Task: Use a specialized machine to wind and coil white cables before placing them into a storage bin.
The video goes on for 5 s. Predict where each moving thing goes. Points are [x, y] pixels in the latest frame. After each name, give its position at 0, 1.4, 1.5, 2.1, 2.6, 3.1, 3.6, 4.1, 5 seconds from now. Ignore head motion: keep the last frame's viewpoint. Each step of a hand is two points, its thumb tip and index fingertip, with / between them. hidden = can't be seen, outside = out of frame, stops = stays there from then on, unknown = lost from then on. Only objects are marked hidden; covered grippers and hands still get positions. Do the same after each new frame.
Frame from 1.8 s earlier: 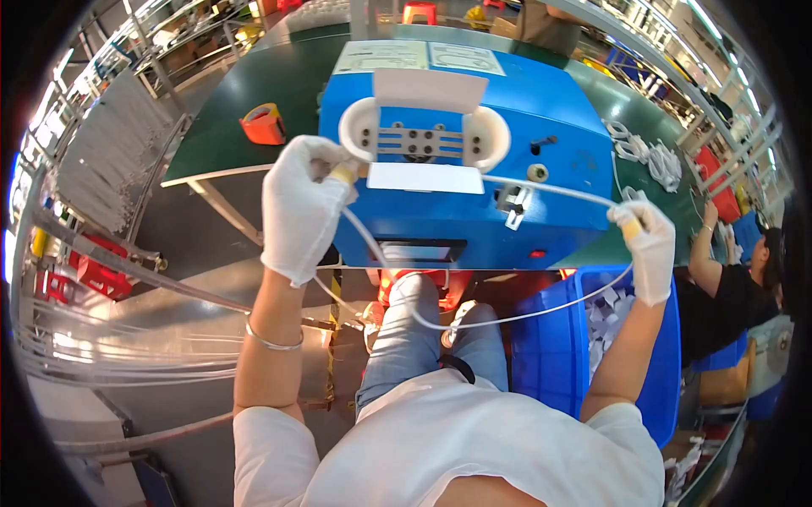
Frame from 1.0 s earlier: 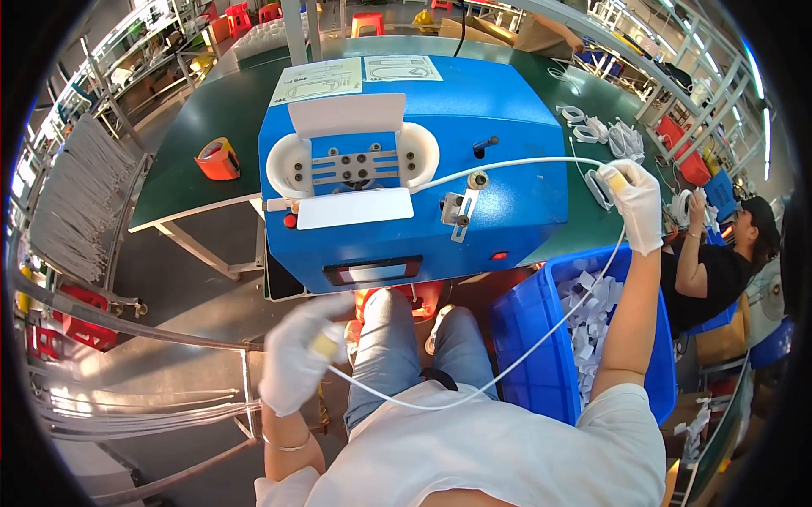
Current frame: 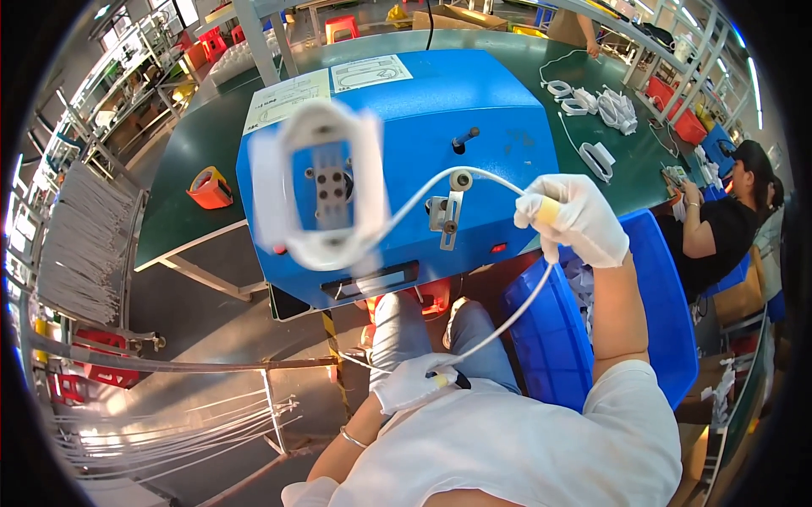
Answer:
white cable: [469, 170] [399, 163] [262, 197] [415, 153] [416, 172] [320, 140] [422, 153] [262, 189] [585, 175]
white cardboard cable holder: [320, 186] [320, 186] [316, 191] [337, 185] [342, 180] [349, 177] [350, 172] [336, 176] [591, 162]
left hand: [451, 375]/[458, 358] [264, 136]/[281, 126] [235, 169]/[252, 156] [287, 164]/[284, 150] [291, 173]/[295, 128] [281, 160]/[283, 144] [238, 190]/[232, 167] [292, 247]/[331, 231] [391, 343]/[372, 304]
right hand: [523, 201]/[526, 220] [345, 46]/[343, 25] [353, 119]/[345, 106] [320, 111]/[338, 130] [326, 141]/[317, 134] [337, 138]/[323, 130] [321, 120]/[328, 133] [346, 164]/[330, 139] [597, 230]/[597, 222]

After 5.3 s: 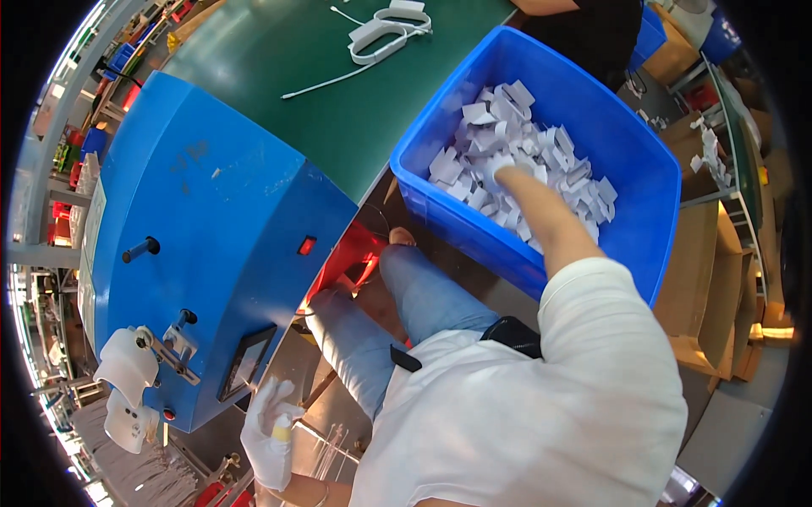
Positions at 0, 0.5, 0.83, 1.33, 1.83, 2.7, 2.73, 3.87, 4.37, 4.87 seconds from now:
white cardboard cable holder: hidden [464, 132] [282, 369] [157, 466] [129, 474] [119, 400] stops
left hand: [288, 412]/[267, 379] [308, 362]/[294, 322] [239, 370]/[204, 348] [143, 452]/[115, 450] [139, 453]/[112, 457] [155, 422]/[157, 398] [161, 420]/[163, 395] unknown
right hand: [495, 191]/[477, 162] [476, 103]/[470, 102] [246, 260]/[245, 253] [84, 374]/[80, 344] [74, 402]/[69, 371] [90, 360]/[89, 324] [86, 361]/[88, 329] [172, 292]/[156, 276] [200, 270]/[184, 263] [178, 457]/[152, 442]

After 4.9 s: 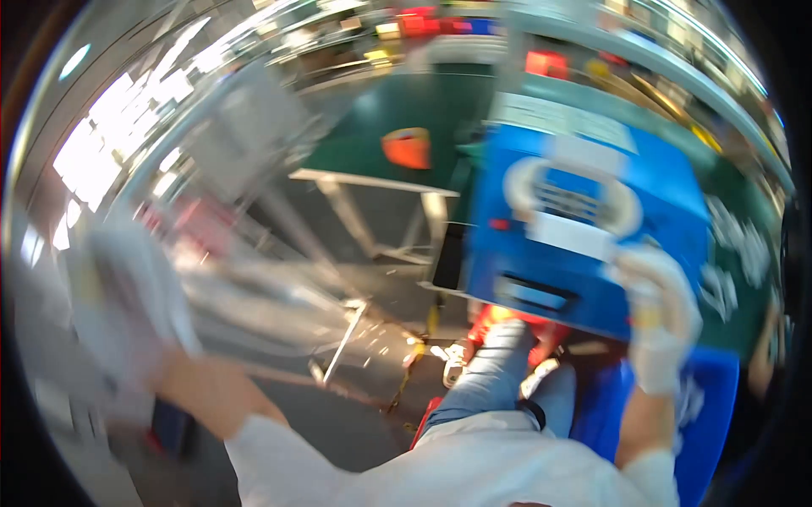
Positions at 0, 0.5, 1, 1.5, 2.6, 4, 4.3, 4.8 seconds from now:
white cable: [342, 326] [602, 374] [589, 386] [642, 380] [622, 342] [669, 375] [704, 361] [646, 241]
left hand: [80, 281]/[109, 239] [526, 350]/[535, 323] [587, 437]/[576, 329] [331, 303]/[345, 325] [493, 193]/[495, 193] [537, 374]/[547, 366] [542, 400]/[553, 395] [540, 402]/[558, 381]
right hand: [630, 286]/[625, 258] [585, 334]/[561, 334] [592, 391]/[578, 383] [666, 385]/[655, 351] [681, 300]/[677, 302] [735, 253]/[732, 256] [729, 278]/[725, 282] [673, 257]/[665, 272]

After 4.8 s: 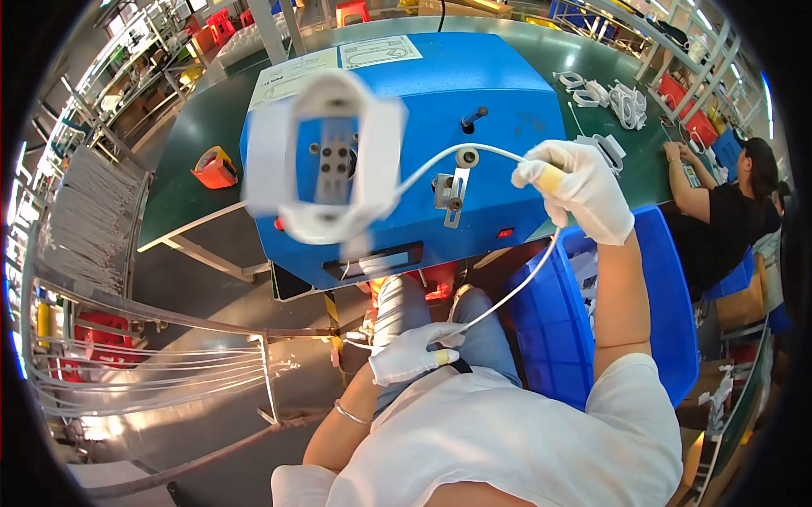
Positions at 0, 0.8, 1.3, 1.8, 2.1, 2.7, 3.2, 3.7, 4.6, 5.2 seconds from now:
white cardboard cable holder: [325, 157] [325, 157] [325, 157] [325, 157] [325, 158] [346, 153] [346, 155] [344, 158] [340, 159] [345, 154]
white cable: [488, 150] [435, 162] [405, 164] [407, 137] [254, 174] [418, 132] [309, 121] [305, 116] [405, 136] [266, 161]
left hand: [454, 359]/[463, 328] [476, 333]/[482, 318] [331, 344]/[353, 316] [319, 74]/[345, 69] [241, 149]/[258, 132] [290, 139]/[290, 119] [304, 145]/[310, 99] [298, 127]/[299, 95] [259, 179]/[255, 152] [339, 213]/[356, 199]
right hand: [526, 160]/[524, 179] [526, 161]/[521, 183] [521, 115]/[518, 115] [342, 41]/[331, 33] [371, 117]/[340, 106] [327, 97]/[327, 91] [329, 110]/[329, 111] [341, 101]/[328, 95] [342, 66]/[337, 85] [354, 116]/[346, 113]

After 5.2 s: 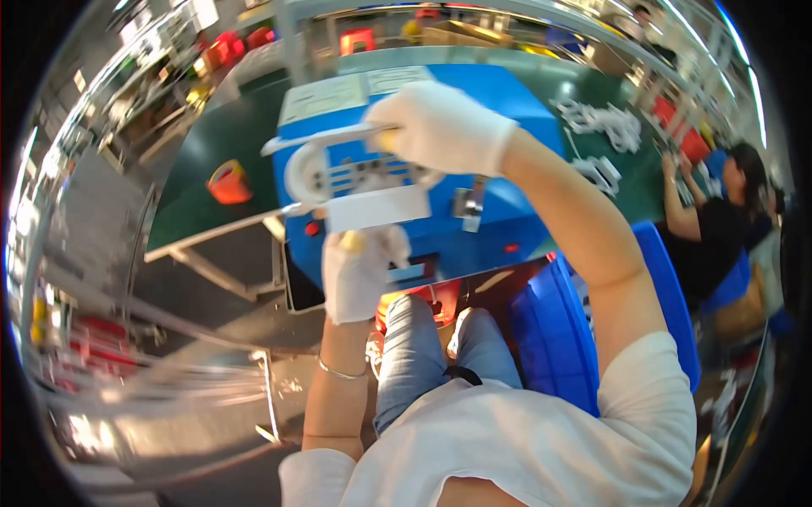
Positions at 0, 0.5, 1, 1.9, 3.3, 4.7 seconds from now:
white cardboard cable holder: [369, 172] [589, 130] [599, 178] stops
white cable: [299, 175] [608, 157] [600, 197] stops
white cardboard cable holder: hidden hidden hidden [597, 276] [348, 178] [358, 166]
white cable: hidden [554, 155] [554, 155] [554, 155] hidden [500, 156]
left hand: [363, 225]/[377, 214] [403, 372]/[404, 332] [412, 355]/[410, 337] [565, 279]/[563, 242] [339, 230]/[359, 227] [362, 342]/[361, 346]
right hand: [381, 138]/[372, 136] [603, 145]/[595, 142] [585, 258]/[586, 260] [609, 242]/[602, 243] [372, 137]/[376, 132] [537, 145]/[537, 149]

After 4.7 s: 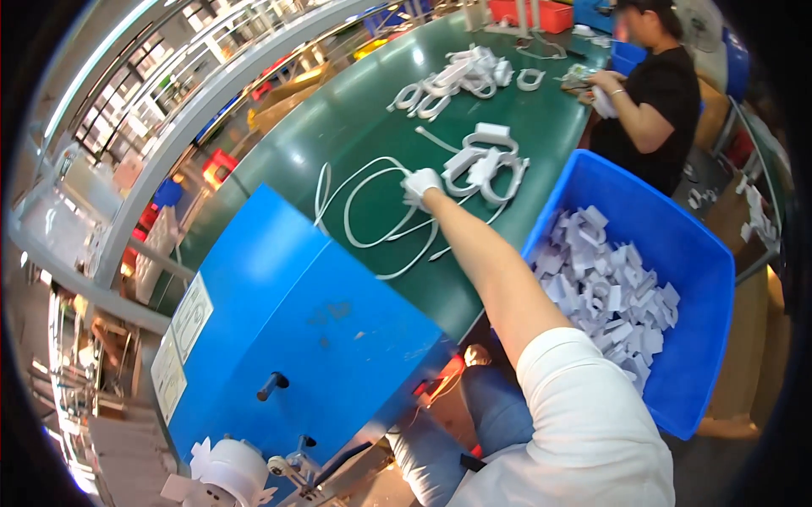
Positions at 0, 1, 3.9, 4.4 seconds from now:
white cable: [383, 209] [466, 479] outside outside
left hand: [388, 466]/[392, 466] [422, 447]/[425, 431] outside outside
right hand: [404, 178]/[407, 181] [506, 424]/[494, 430] outside [410, 450]/[414, 444]

